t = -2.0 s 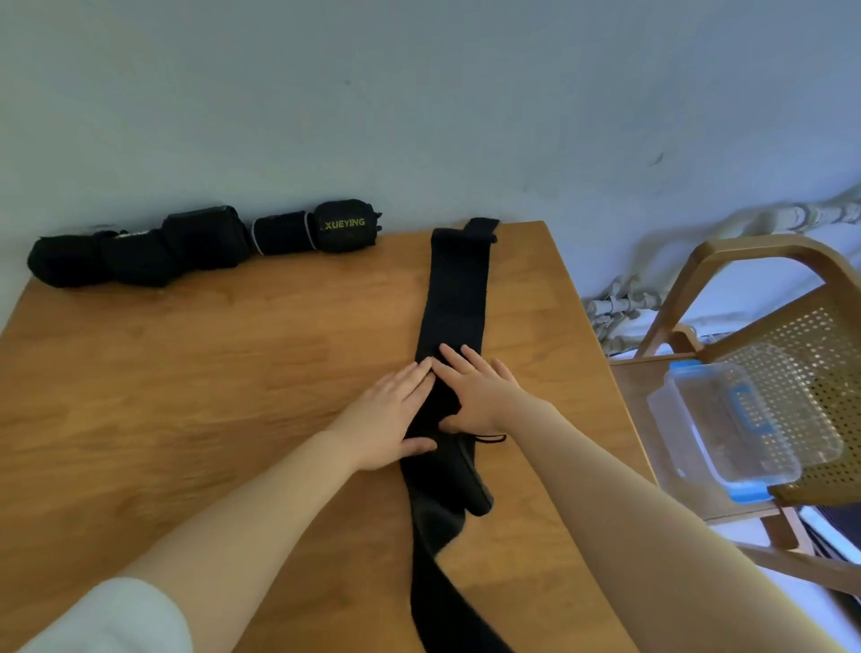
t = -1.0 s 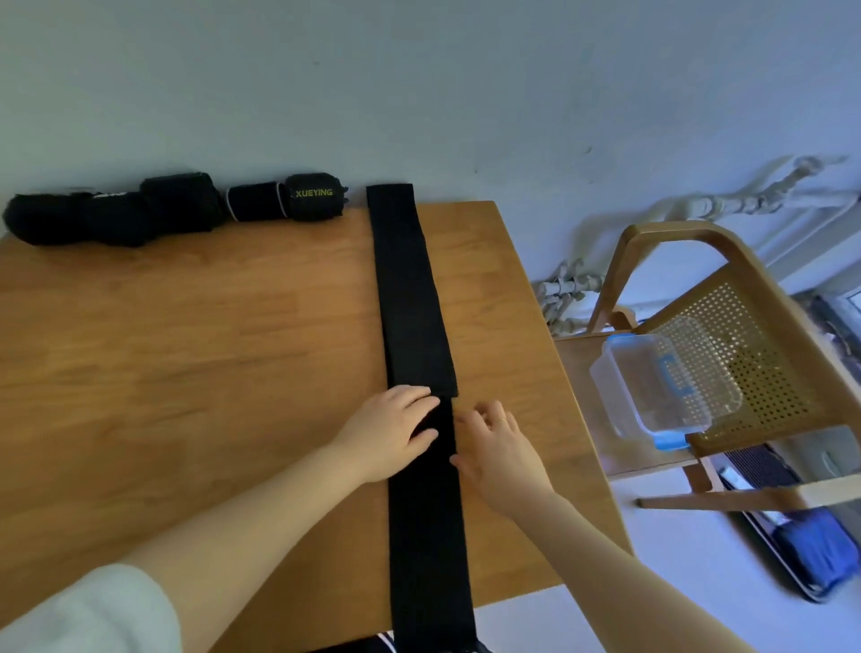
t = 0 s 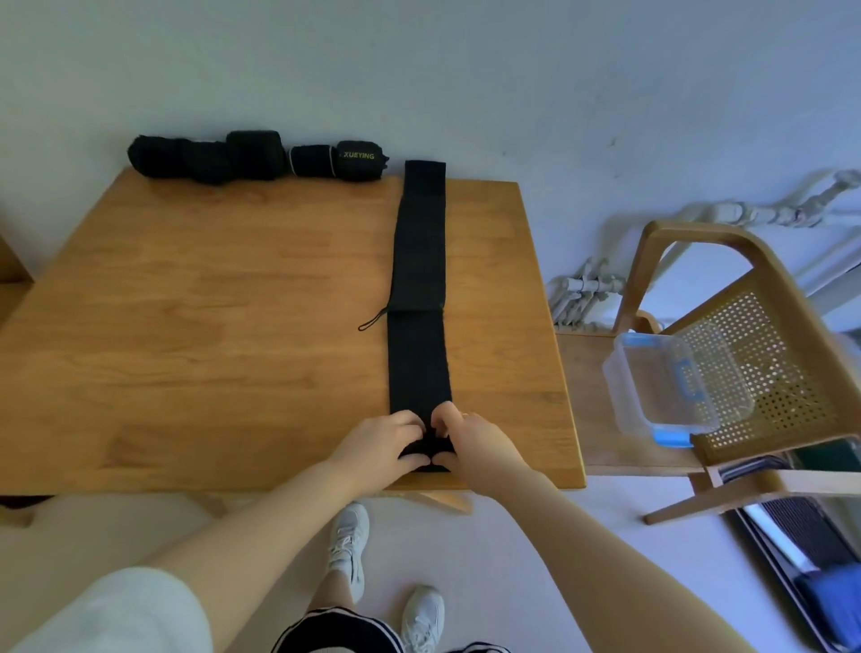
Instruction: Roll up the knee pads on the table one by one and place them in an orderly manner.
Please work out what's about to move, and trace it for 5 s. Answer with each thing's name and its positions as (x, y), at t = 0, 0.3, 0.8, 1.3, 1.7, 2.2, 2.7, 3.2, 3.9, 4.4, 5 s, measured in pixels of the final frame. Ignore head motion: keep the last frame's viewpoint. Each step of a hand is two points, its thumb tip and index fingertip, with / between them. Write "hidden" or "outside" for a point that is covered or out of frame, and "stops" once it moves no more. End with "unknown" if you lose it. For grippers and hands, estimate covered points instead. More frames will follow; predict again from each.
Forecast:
black XTEP knee pad with long strap: (417, 323) (418, 326) (417, 330) (417, 330) (417, 326) (416, 317) (415, 308) (415, 293) (415, 280) (416, 273) (417, 256)
left hand: (430, 452)/(428, 434) (427, 467)/(420, 448) (426, 481)/(407, 479) (427, 452)/(414, 448) (424, 462)/(415, 446) (422, 446)/(419, 426) (415, 421)/(418, 409) (417, 395)/(422, 382) (415, 371)/(417, 360) (410, 352)/(418, 332) (411, 301)/(420, 261)
right hand: (435, 445)/(432, 420) (429, 449)/(430, 440) (435, 468)/(436, 469) (437, 468)/(434, 448) (438, 452)/(433, 437) (441, 422)/(434, 415) (431, 408)/(440, 400) (416, 400)/(420, 386) (409, 369)/(417, 361) (419, 338)/(422, 333) (418, 314)/(422, 311)

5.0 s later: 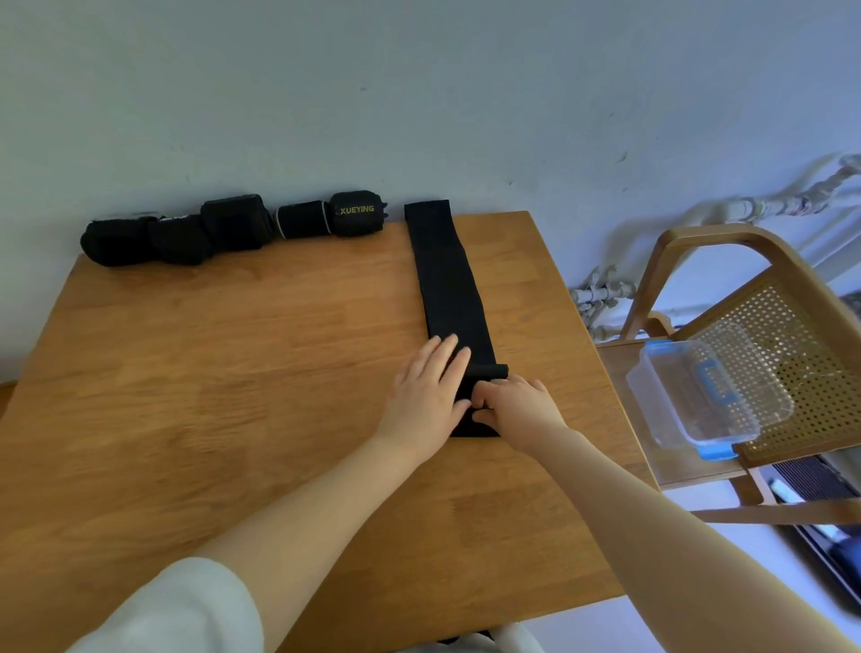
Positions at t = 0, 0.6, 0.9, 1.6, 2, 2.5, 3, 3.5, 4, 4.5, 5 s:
black XTEP knee pad with long strap: (459, 334) (459, 345) (465, 347) (462, 334) (463, 327) (458, 332) (450, 340) (462, 356) (461, 352) (423, 371) (414, 398)
left hand: (465, 393)/(467, 343) (456, 401)/(448, 404) (452, 423)/(466, 406) (471, 409)/(461, 381) (461, 380)/(454, 367) (461, 396)/(461, 366) (468, 412)/(462, 356) (472, 426)/(467, 387) (458, 402)/(449, 363) (418, 412)/(405, 363) (414, 420)/(386, 375)
right hand: (469, 400)/(469, 391) (493, 453)/(483, 438) (507, 475)/(487, 440) (471, 389)/(466, 381) (471, 406)/(463, 369) (466, 395)/(464, 376) (466, 370)/(472, 367) (477, 437)/(468, 400) (475, 383)/(483, 360) (413, 377)/(415, 370) (465, 366)/(456, 360)

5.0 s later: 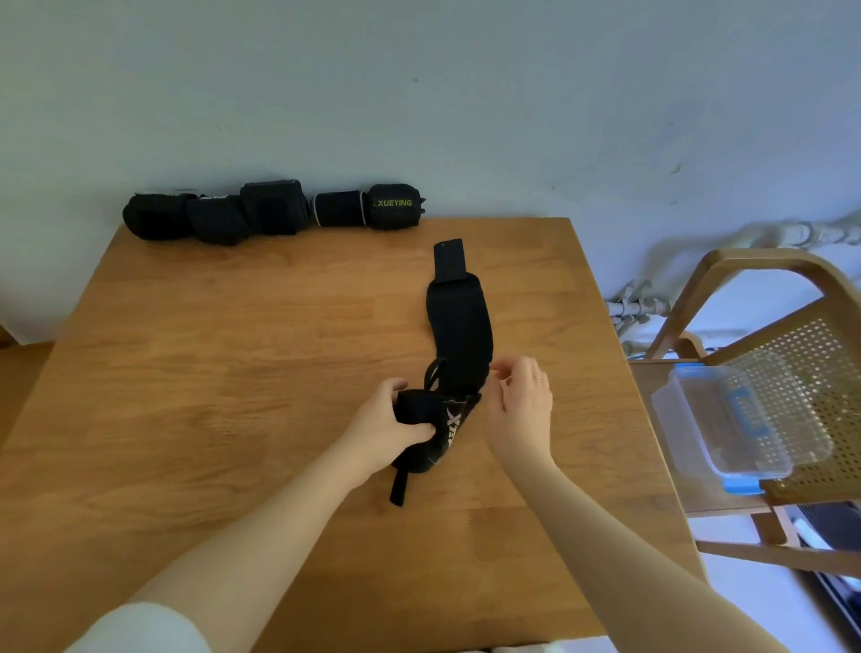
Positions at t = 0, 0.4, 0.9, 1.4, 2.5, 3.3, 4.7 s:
black XTEP knee pad with long strap: (439, 401) (414, 404) (397, 410) (393, 408) (374, 387) (347, 424) (504, 449)
left hand: (438, 424)/(411, 374) (400, 437)/(409, 386) (377, 443)/(392, 396) (378, 441)/(383, 393) (359, 400)/(357, 358) (317, 407)/(358, 393) (493, 425)/(481, 397)
right hand: (496, 374)/(487, 367) (444, 392)/(443, 383) (432, 419)/(431, 392) (444, 404)/(445, 397) (442, 391)/(452, 397) (381, 406)/(388, 422) (488, 438)/(520, 442)

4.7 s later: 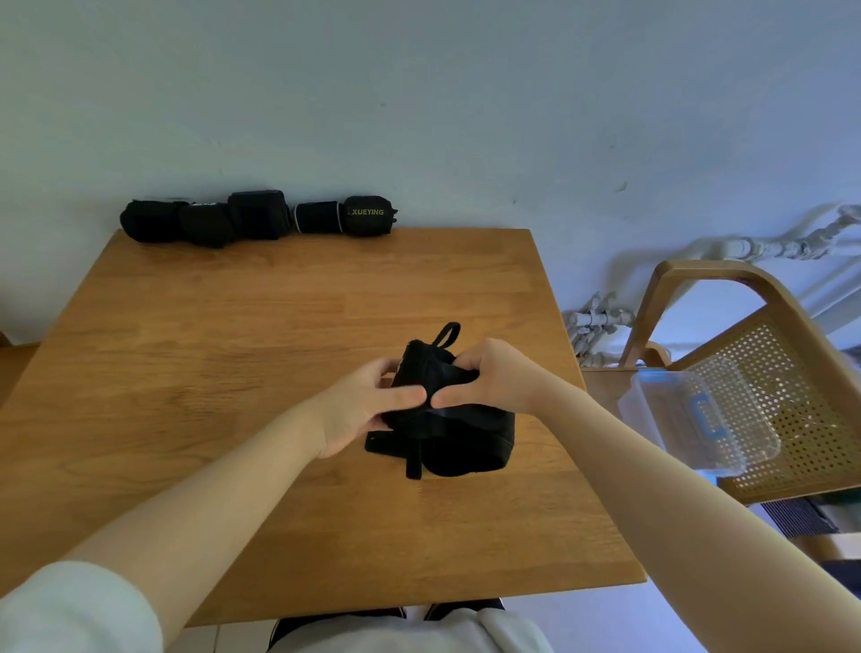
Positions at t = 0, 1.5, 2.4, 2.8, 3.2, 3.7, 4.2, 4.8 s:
black XTEP knee pad with long strap: (441, 411) (386, 381) (399, 343) (367, 329) (362, 340) (387, 365) (379, 353) (351, 316)
left hand: (430, 386)/(428, 370) (366, 388)/(398, 356) (396, 331)/(391, 301) (347, 310)/(354, 306) (341, 290)/(368, 316) (371, 406)/(393, 292) (363, 390)/(378, 302) (327, 329)/(366, 303)
right hand: (427, 400)/(454, 402) (398, 367)/(421, 396) (395, 326)/(403, 310) (385, 347)/(387, 299) (365, 339)/(363, 317) (377, 348)/(376, 352) (387, 337)/(389, 322) (368, 290)/(354, 316)

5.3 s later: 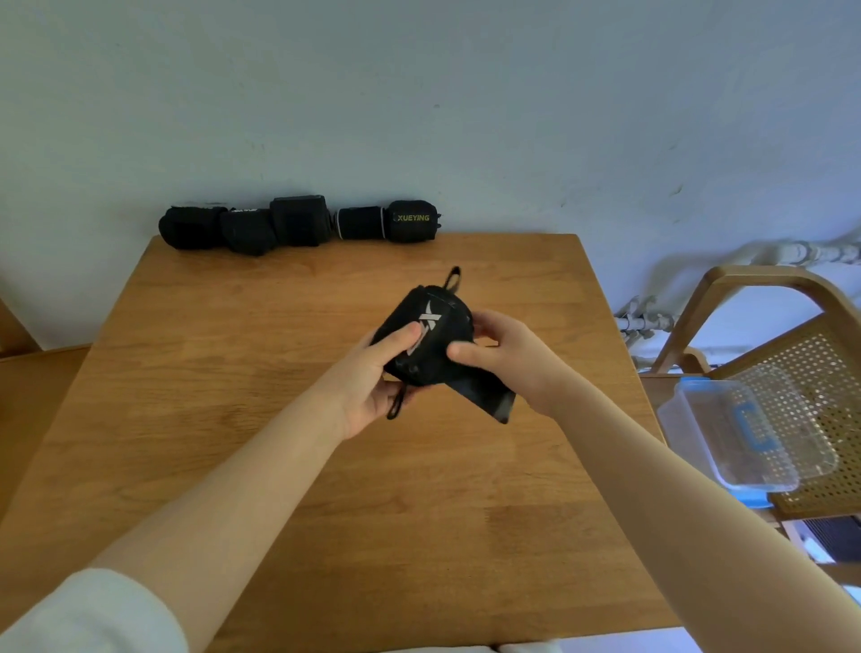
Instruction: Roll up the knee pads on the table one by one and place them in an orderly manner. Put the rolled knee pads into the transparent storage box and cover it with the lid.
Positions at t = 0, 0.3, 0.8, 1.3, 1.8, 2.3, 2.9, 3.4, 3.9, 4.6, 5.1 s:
black XTEP knee pad with long strap: (430, 339) (433, 343) (509, 345) (521, 393) (484, 352) (444, 242) (459, 241) (558, 257) (656, 308) outside (785, 456)
rolled black knee pad with yellow XUEYING logo: (412, 221) (412, 221) (412, 221) (412, 221) (412, 221) (412, 221) (428, 233) (506, 252) (605, 311) (832, 389) (753, 453)
left hand: (426, 331)/(425, 327) (412, 338)/(438, 355) (504, 338)/(508, 348) (532, 409)/(507, 366) (497, 380)/(468, 315) (384, 221)/(385, 187) (424, 250)/(410, 216) (510, 264)/(503, 218) (609, 331)/(603, 275) (841, 407)/(830, 357) (764, 469)/(750, 433)
right hand: (441, 343)/(445, 318) (474, 358)/(474, 348) (556, 351)/(551, 355) (540, 386)/(520, 369) (478, 345)/(482, 322) (436, 244)/(462, 212) (451, 246)/(478, 218) (548, 265)/(569, 223) (645, 315)/(663, 266) outside (785, 466)/(786, 438)

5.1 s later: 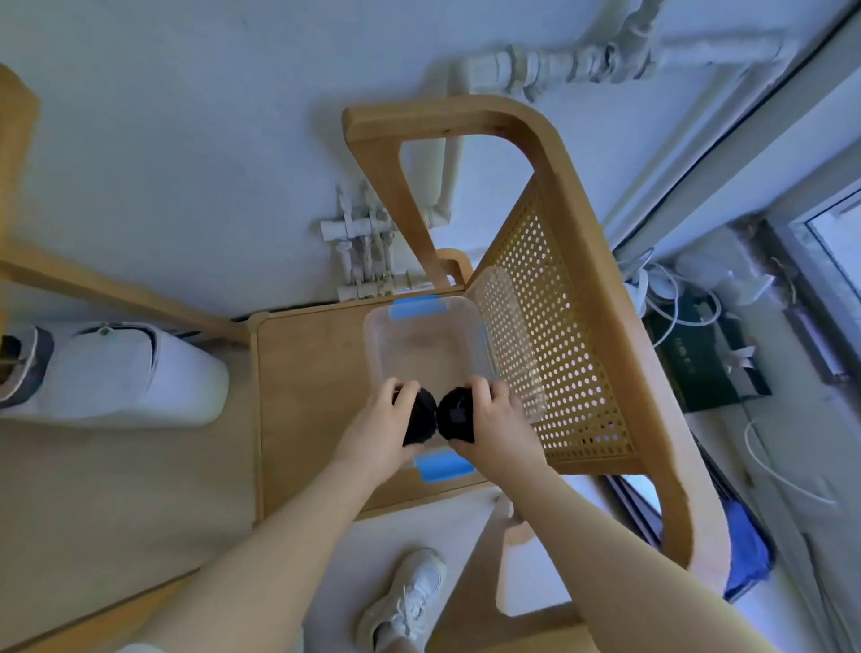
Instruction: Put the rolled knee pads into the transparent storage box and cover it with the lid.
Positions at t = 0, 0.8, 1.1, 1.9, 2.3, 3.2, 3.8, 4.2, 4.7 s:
rolled black knee pad with white lettering: outside outside outside outside outside outside outside outside (388, 334)
bulky rolled black knee pad: outside outside outside outside outside outside outside outside (458, 342)
left hand: (423, 440)/(418, 384) (375, 398)/(376, 352) outside unknown
right hand: (450, 432)/(467, 384) (411, 391)/(398, 346) outside outside outside outside outside outside (441, 345)/(502, 309)

